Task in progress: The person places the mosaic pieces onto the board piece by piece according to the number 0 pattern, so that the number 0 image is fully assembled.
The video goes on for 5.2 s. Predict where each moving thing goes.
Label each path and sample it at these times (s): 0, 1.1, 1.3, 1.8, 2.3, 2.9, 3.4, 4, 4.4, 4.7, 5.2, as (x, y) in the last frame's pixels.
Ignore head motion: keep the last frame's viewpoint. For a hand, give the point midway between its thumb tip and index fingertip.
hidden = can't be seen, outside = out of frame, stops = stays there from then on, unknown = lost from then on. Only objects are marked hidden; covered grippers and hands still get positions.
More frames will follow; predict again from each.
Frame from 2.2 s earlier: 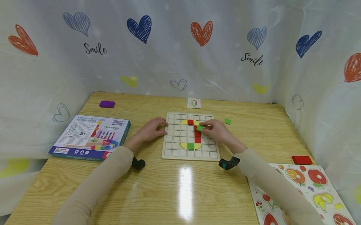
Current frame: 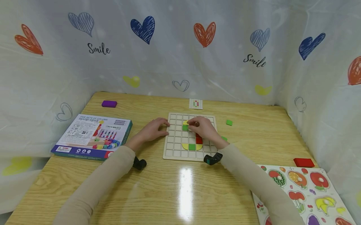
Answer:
green square mosaic tile: (225, 139) (225, 139) (224, 139) (225, 139) (226, 139) (225, 137) (217, 131) (192, 134) (187, 134) stops
right hand: (187, 126) (227, 139) (225, 139) (224, 140) (226, 139) (225, 138) (216, 132) (192, 134) (186, 133) stops

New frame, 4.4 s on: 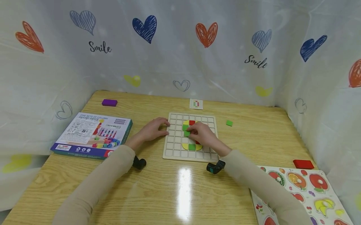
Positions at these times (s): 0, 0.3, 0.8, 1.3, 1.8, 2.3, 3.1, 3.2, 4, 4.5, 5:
green square mosaic tile: (229, 123) (229, 123) (229, 123) (229, 123) (229, 123) (229, 123) (228, 124) (227, 125) (226, 128) (207, 134) (194, 138)
right hand: (186, 133) (184, 134) (184, 134) (186, 132) (218, 128) (236, 126) (227, 124) (226, 125) (224, 128) (205, 135) (194, 139)

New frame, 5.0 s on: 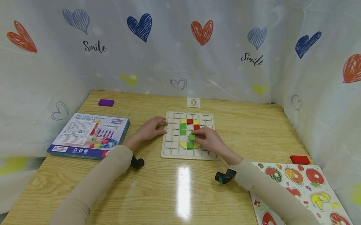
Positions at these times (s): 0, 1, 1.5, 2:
green square mosaic tile: (192, 137) (183, 138) (183, 138) hidden
right hand: (191, 137) (182, 139) (181, 139) unknown

